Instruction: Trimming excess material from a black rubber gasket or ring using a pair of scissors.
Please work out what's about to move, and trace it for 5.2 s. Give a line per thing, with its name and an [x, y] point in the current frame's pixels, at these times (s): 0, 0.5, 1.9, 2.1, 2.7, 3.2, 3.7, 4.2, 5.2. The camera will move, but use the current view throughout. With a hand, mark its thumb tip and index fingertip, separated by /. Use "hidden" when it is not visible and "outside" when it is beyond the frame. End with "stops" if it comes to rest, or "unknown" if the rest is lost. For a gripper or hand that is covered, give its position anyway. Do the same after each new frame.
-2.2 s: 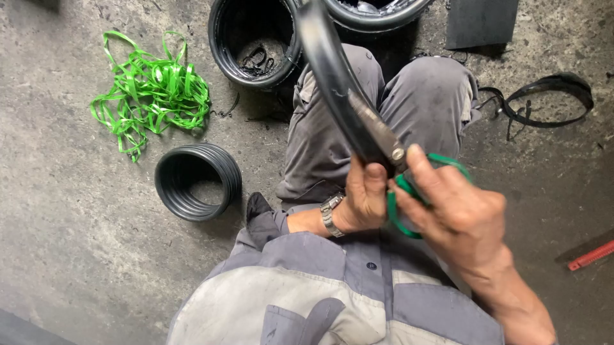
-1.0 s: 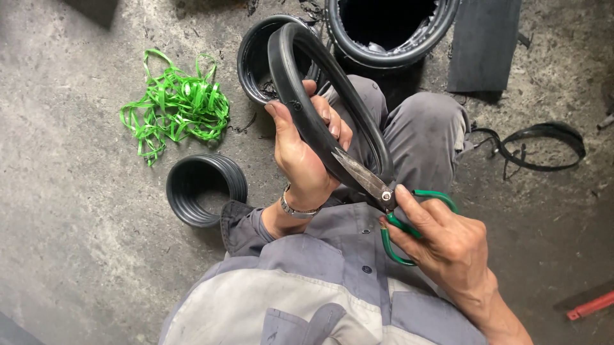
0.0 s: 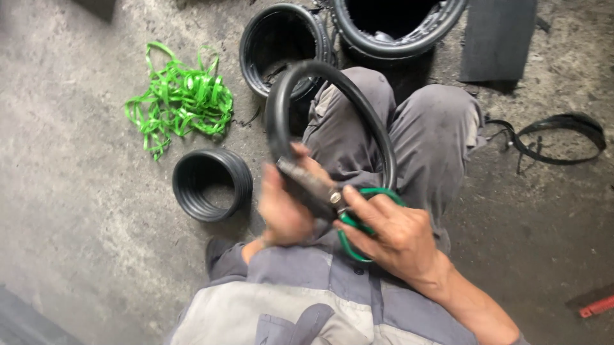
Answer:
green-handled scissors: [341, 201] [390, 178] [399, 138] [453, 134] [491, 155] [506, 138] [433, 142] [422, 135] [451, 126]
smooth black rubber ring: [331, 142] [261, 166] [263, 163] [350, 203] [393, 149] [387, 142] [291, 189] [150, 202] [206, 205]
left hand: [264, 164]/[302, 149] [231, 158]/[259, 158] [256, 183]/[237, 167] [324, 246]/[310, 255] [347, 209]/[360, 206] [340, 219]/[358, 191] [303, 176]/[281, 154] [197, 217]/[187, 216] [231, 237]/[229, 240]
right hand: [340, 225]/[347, 187] [381, 197]/[397, 168] [396, 160]/[395, 137] [454, 142]/[431, 121] [480, 149]/[478, 148] [490, 124]/[497, 101] [409, 149]/[430, 114] [400, 143]/[426, 113] [424, 144]/[453, 118]

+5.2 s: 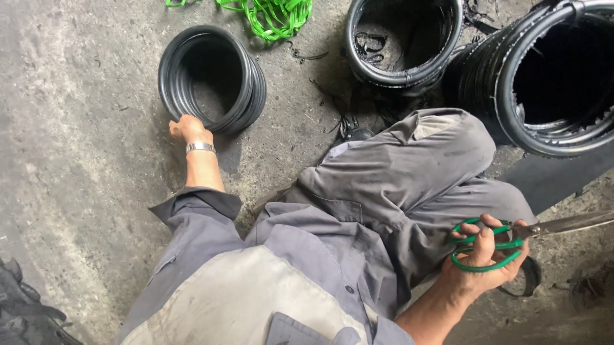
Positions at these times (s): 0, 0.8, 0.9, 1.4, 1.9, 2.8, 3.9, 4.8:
green-handled scissors: [518, 235] [515, 231] [515, 231] [519, 235] [533, 244] [553, 249] [533, 277] [526, 277]
smooth black rubber ring: [204, 79] [211, 74] [212, 74] [219, 91] [293, 94] stops
black rubber ring with ragged edge: [404, 31] [404, 31] [404, 31] [404, 31] [404, 31] outside outside outside
left hand: [184, 122]/[175, 120] [197, 119]/[182, 112] [198, 121]/[182, 114] [197, 126]/[186, 122] [320, 54]/[312, 53] outside [612, 78]/outside [580, 103]/outside
right hand: [487, 229]/[518, 227] [488, 228]/[522, 224] [488, 229]/[521, 224] [486, 235]/[519, 226] [499, 244]/[527, 232] [532, 251]/[555, 236] [486, 270]/[571, 280] [486, 276]/[558, 284]

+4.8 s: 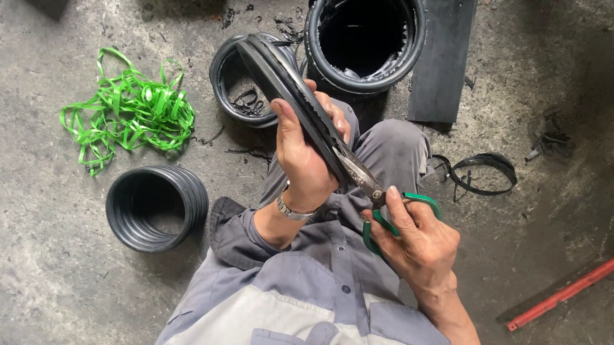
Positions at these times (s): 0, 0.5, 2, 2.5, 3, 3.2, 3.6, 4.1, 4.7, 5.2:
green-handled scissors: [381, 198] [381, 197] [387, 194] [384, 190] [386, 198] [388, 200] [389, 201] [388, 198] [395, 202] [396, 203]
black rubber ring with ragged edge: [296, 110] [300, 110] [312, 113] [313, 111] [301, 112] [305, 111] [310, 110] [312, 112] [321, 110] [320, 112]
left hand: [271, 107]/[310, 84] [279, 110]/[318, 91] [322, 134]/[345, 116] [312, 104]/[346, 110] [263, 80]/[318, 69] [266, 81]/[320, 68] [275, 85]/[327, 75] [290, 93]/[340, 88] [294, 88]/[345, 83] [301, 95]/[351, 92]
right hand: [370, 218]/[389, 188] [371, 213]/[390, 186] [378, 214]/[396, 182] [376, 213]/[392, 180] [377, 218]/[399, 186] [377, 221]/[399, 189] [381, 220]/[400, 190] [382, 216]/[400, 185] [383, 223]/[406, 190] [387, 224]/[407, 191]

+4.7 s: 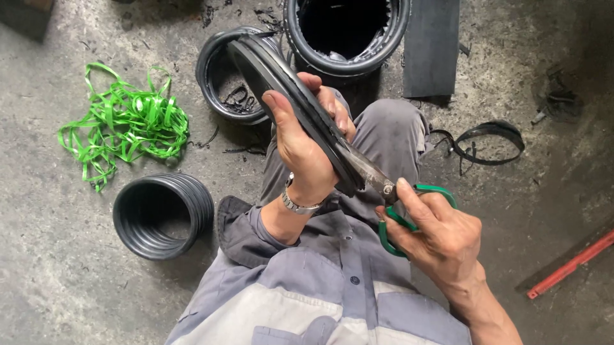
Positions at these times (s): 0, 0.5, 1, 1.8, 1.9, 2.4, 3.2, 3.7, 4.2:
black rubber ring with ragged edge: [296, 113] [298, 114] [299, 113] [306, 115] [306, 116] [307, 121] [318, 127] [326, 132] [330, 130]
left hand: [262, 99]/[316, 81] [273, 103]/[325, 88] [280, 108]/[331, 94] [304, 125]/[346, 111] [305, 126]/[347, 112] [314, 136]/[354, 124] [349, 169]/[372, 152] [362, 186]/[382, 173] [334, 165]/[364, 143]

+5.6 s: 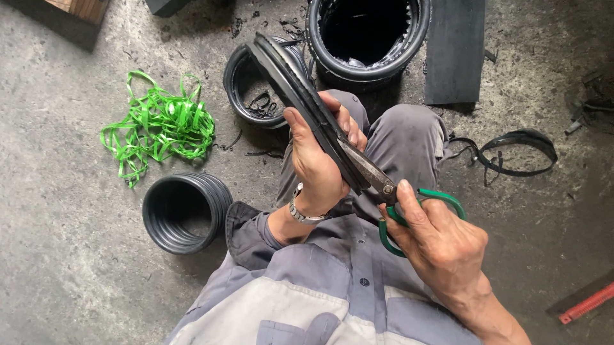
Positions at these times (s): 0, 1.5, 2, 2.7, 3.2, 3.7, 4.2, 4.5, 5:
green-handled scissors: [391, 195] [398, 188] [401, 186] [401, 190] [404, 195] [389, 194] [387, 191] [387, 189] [389, 187]
black rubber ring with ragged edge: [307, 113] [326, 121] [331, 123] [335, 129] [301, 117] [300, 114] [304, 113] [306, 113] [313, 115]
left hand: [282, 115]/[333, 107] [335, 150]/[375, 142] [352, 167]/[388, 175] [293, 119]/[360, 112] [258, 94]/[314, 81] [267, 106]/[319, 90] [280, 109]/[328, 96] [288, 111]/[336, 101] [307, 126]/[349, 114]
right hand: [387, 218]/[399, 183] [393, 213]/[409, 177] [395, 212]/[411, 175] [394, 215]/[410, 177] [392, 214]/[409, 177] [384, 213]/[398, 182] [383, 211]/[395, 180] [383, 210]/[395, 176] [385, 208]/[398, 175]

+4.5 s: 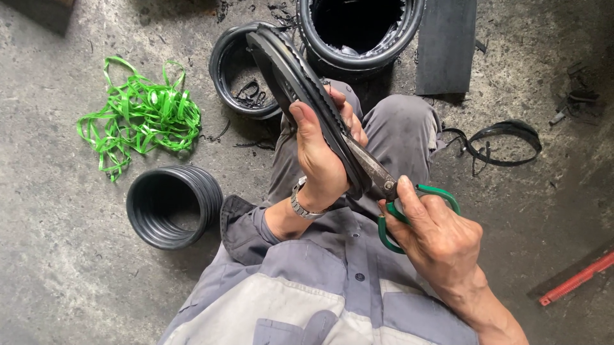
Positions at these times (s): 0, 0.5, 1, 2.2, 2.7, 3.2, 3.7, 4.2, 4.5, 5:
green-handled scissors: [391, 190] [393, 187] [397, 184] [406, 191] [398, 189] [399, 189] [401, 187] [405, 183] stops
black rubber ring with ragged edge: [308, 110] [314, 113] [321, 118] [336, 123] [306, 105] [314, 104] [319, 103] [328, 107] [331, 108] [335, 113]
left hand: [289, 109]/[339, 98] [309, 124]/[352, 112] [331, 137]/[366, 125] [297, 109]/[360, 96] [258, 83]/[320, 68] [276, 91]/[336, 81] [296, 99]/[349, 93] [322, 118]/[369, 112] [333, 130]/[377, 124] [348, 146]/[384, 139]
right hand: [386, 211]/[401, 177] [388, 208]/[404, 176] [392, 208]/[406, 174] [401, 215]/[418, 180] [391, 209]/[409, 175] [393, 211]/[410, 176] [395, 208]/[412, 174] [400, 205]/[416, 172] [403, 208]/[418, 171] [405, 208]/[420, 169]

